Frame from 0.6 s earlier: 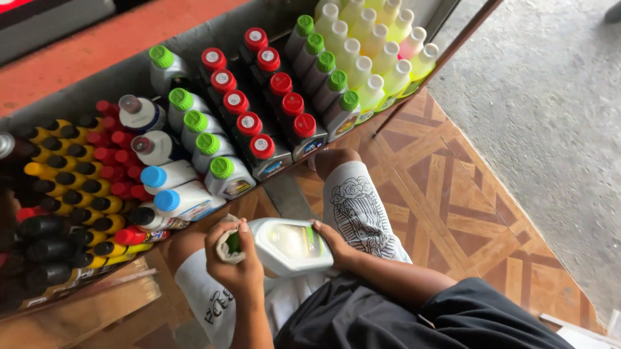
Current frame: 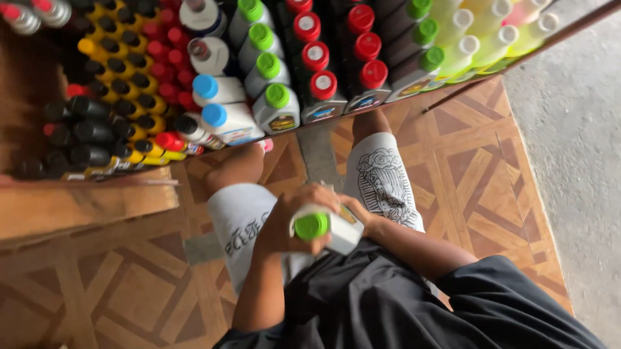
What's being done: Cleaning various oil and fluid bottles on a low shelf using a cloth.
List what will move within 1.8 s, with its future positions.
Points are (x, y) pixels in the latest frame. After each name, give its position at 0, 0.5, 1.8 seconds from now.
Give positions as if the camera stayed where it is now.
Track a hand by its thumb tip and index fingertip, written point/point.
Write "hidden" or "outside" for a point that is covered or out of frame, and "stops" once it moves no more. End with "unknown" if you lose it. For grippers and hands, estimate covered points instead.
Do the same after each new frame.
gray oil bottle with green cap: (333, 230) (351, 189) (329, 239)
beige cloth: (310, 210) (307, 176) (283, 222)
left hand: (329, 238)/(331, 213) (326, 162)/(313, 146) (293, 268)/(310, 227)
right hand: (337, 193)/(326, 206) (389, 181)/(369, 172) (345, 206)/(336, 208)

